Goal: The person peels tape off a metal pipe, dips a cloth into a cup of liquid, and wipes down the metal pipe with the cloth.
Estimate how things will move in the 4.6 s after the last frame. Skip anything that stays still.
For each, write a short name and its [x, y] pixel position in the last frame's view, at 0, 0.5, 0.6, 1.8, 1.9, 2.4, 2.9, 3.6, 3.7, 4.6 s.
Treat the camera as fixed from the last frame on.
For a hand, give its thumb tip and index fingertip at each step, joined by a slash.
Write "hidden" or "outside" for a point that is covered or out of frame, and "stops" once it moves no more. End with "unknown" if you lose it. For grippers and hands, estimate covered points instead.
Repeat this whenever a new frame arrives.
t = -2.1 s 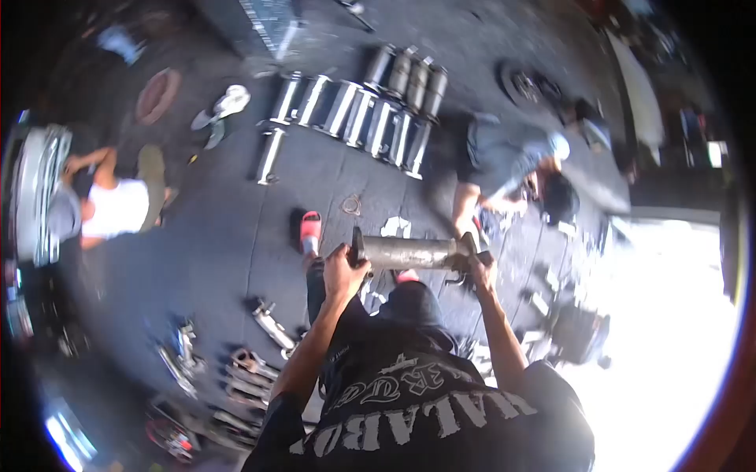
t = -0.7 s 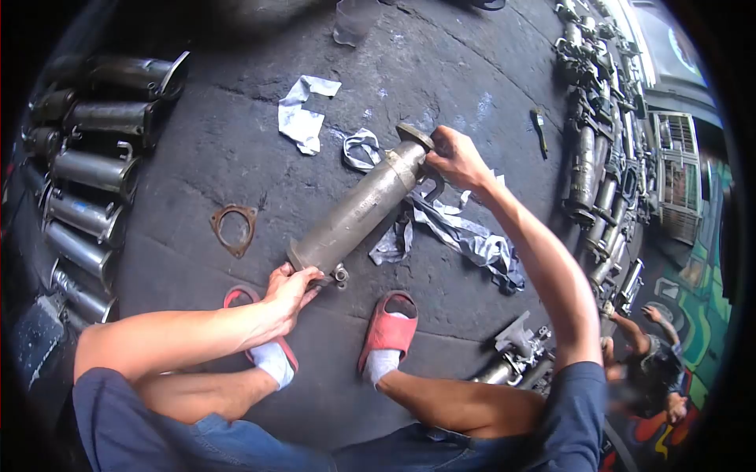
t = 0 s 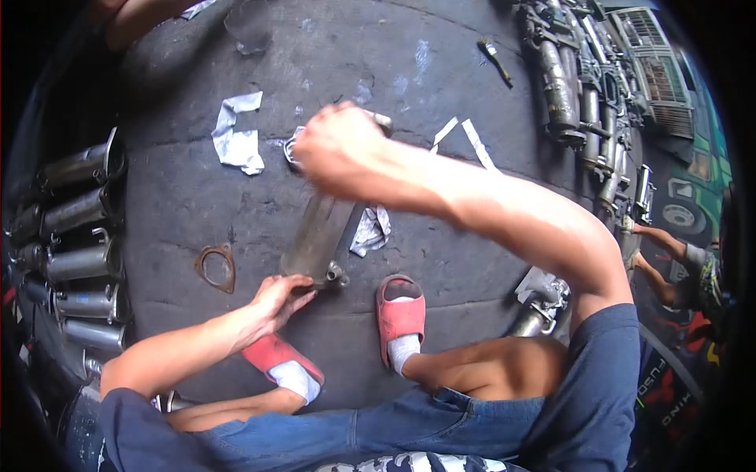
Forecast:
flanged metal pipe: [327, 218] [309, 223] [311, 225] [337, 206] [337, 204] [338, 205] [324, 211] [336, 199] stops
rusty ring gasket: [216, 268] [216, 268] [216, 268] [216, 268] [216, 268] [216, 268] [216, 269] [156, 325] [139, 353] hidden
left hand: [307, 280]/[304, 278] [303, 281]/[303, 280] [303, 283]/[303, 281] [308, 277]/[310, 276] [313, 279]/[313, 282] [313, 279]/[305, 295] [220, 299]/[187, 253] [170, 326]/[140, 340] [145, 342]/[136, 371] [124, 337]/[114, 340]
right hand: [329, 169]/[330, 159] [385, 370]/[380, 360] [383, 374]/[377, 363] [398, 230]/[395, 218] [401, 222]/[396, 206] [382, 152]/[367, 113] [364, 137]/[349, 104] [363, 128]/[359, 101] [362, 129]/[361, 101] [377, 89]/[382, 59]

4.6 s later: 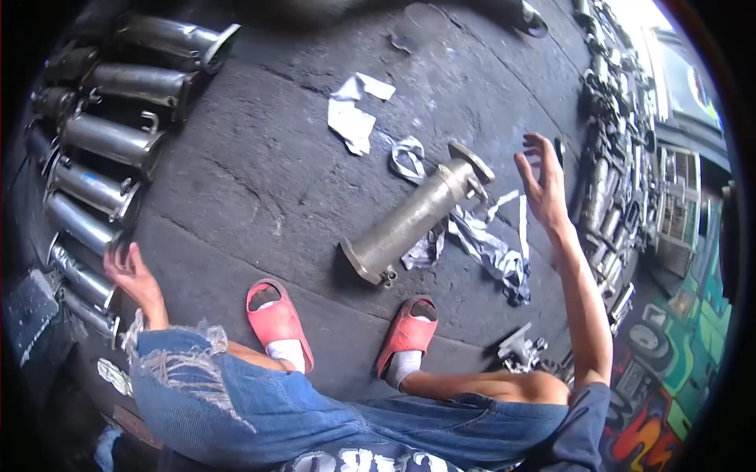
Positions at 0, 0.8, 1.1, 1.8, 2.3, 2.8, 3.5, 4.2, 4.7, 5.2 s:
left hand: [128, 245]/[112, 243] [475, 357]/[486, 336] [471, 318]/[483, 296] [488, 359]/[489, 308] [462, 360]/[485, 304] [467, 353]/[474, 316] [439, 267]/[440, 255] [380, 97]/[377, 95] [513, 181]/[505, 163] [495, 207]/[495, 166]
right hand: [517, 157]/[527, 136] [550, 304]/[548, 295] [576, 352]/[571, 340] [590, 392]/[570, 387] [572, 385]/[561, 382] [561, 397]/[553, 394] [570, 355]/[559, 347] [548, 444]/[558, 421] [410, 382]/[424, 385] [482, 435]/[491, 425]

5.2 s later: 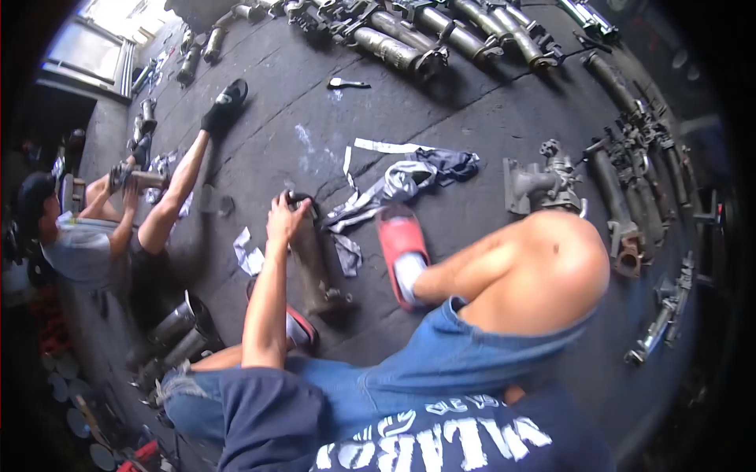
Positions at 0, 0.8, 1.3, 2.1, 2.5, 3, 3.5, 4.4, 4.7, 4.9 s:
flanged metal pipe: [311, 257] [312, 256] [308, 258] [308, 258] [307, 257] [307, 265] [290, 274] [303, 281] stops
strip of beige tape: [297, 224] [297, 224] [297, 224] [297, 224] [295, 225] [298, 228] [299, 243] [303, 235] [304, 235] [300, 230]
left hand: [308, 200]/[286, 189] [284, 202]/[279, 199] [204, 295]/[198, 289] [237, 409]/[230, 400] [302, 306]/[305, 316] [297, 316]/[300, 320] [260, 324]/[249, 320] [273, 330]/[254, 328] stops
right hand: [503, 322]/[503, 301] [491, 321]/[504, 307] [486, 325]/[498, 313] [423, 327]/[429, 316] [277, 205]/[288, 190] [287, 209]/[301, 203] [314, 236]/[318, 231] [285, 229]/[283, 227] [284, 224]/[283, 220] [283, 222]/[286, 218]

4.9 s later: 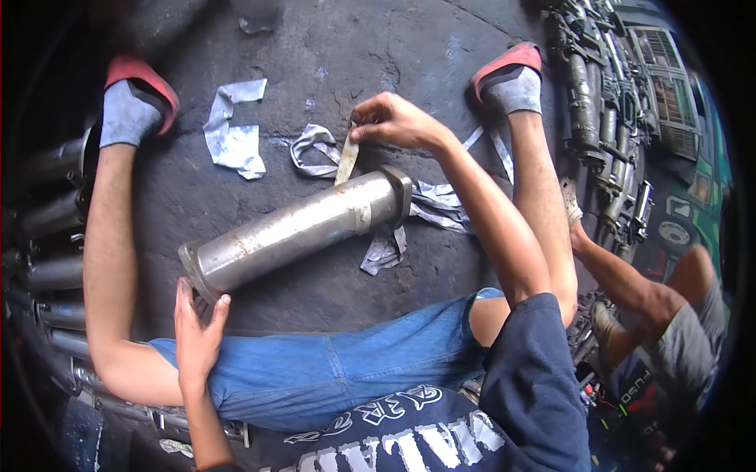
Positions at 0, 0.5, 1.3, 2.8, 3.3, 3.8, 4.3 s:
flanged metal pipe: [297, 229] [278, 239] [307, 275] [195, 289] [180, 288] [220, 290] [306, 283]
strip of beige tape: [347, 158] [351, 152] hidden [297, 163] [190, 266] [260, 338] [381, 323]
left hand: [223, 301]/[182, 272] [409, 209]/[412, 181] [371, 271]/[391, 250] [157, 263]/[145, 239] [123, 274]/[112, 259] [243, 248]/[226, 214] [401, 264]/[408, 241]
right hand: [350, 138]/[355, 133] [355, 137]/[353, 139] [314, 160]/[308, 166] [284, 236]/[282, 197] [232, 267]/[220, 257] [291, 362]/[278, 356] [374, 345]/[370, 342]

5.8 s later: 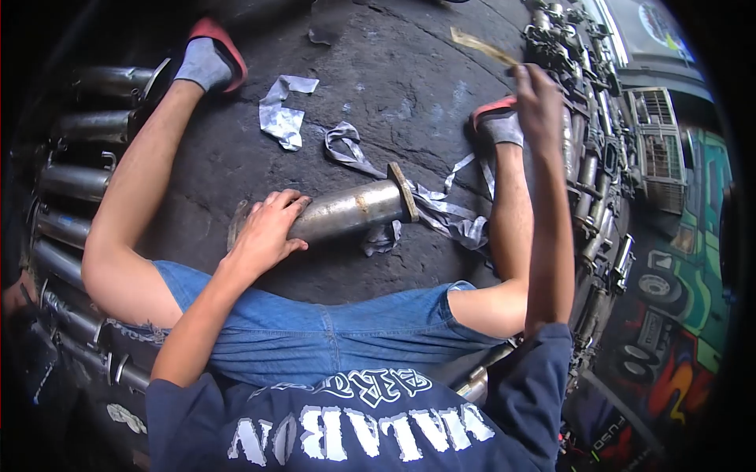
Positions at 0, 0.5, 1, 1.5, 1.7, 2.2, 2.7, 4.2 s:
flanged metal pipe: [325, 217] [326, 220] [327, 220] [319, 222] [313, 222] [283, 214] [283, 216] [272, 203]
strip of beige tape: [482, 47] [413, 100] [439, 86] [425, 62] stops
left hand: [302, 247]/[306, 200] [296, 244]/[294, 201] [300, 245]/[295, 200] [230, 237]/[208, 221] [239, 241]/[222, 226] [198, 212]/[180, 188] [206, 216]/[189, 186] [229, 162]/[219, 131]
right hand: [514, 68]/[515, 81] [427, 118]/[431, 107] [422, 104]/[427, 99] [407, 168]/[427, 177] [398, 189]/[412, 196] [374, 208]/[390, 216] [367, 237]/[380, 233] [506, 258]/[511, 253]

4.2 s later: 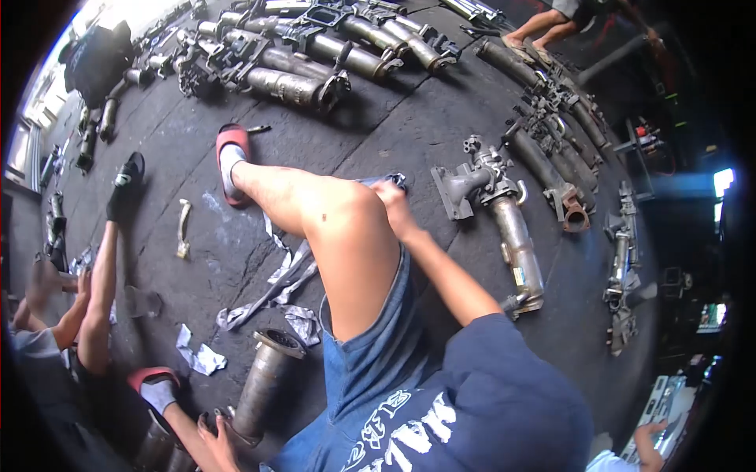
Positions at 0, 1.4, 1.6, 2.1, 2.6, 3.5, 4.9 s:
long ragged grey cloth: [293, 271] [262, 183] [251, 198] [260, 161] [341, 111] [319, 158] [201, 254]
clear plastic cup: [143, 303] [143, 303] [143, 303] [143, 303] [143, 303] [143, 303] [228, 307]
left hand: [212, 415]/[194, 410] [253, 304]/[220, 283] [260, 204]/[234, 182] [221, 187]/[219, 173] [283, 179]/[272, 168] [162, 314]/[140, 328] [257, 316]/[214, 284]
right hand: [366, 204]/[362, 196] [276, 181]/[263, 161] [270, 195]/[249, 178] [305, 148]/[296, 143] [388, 67]/[368, 61] [323, 138]/[316, 129] [244, 294]/[234, 290]

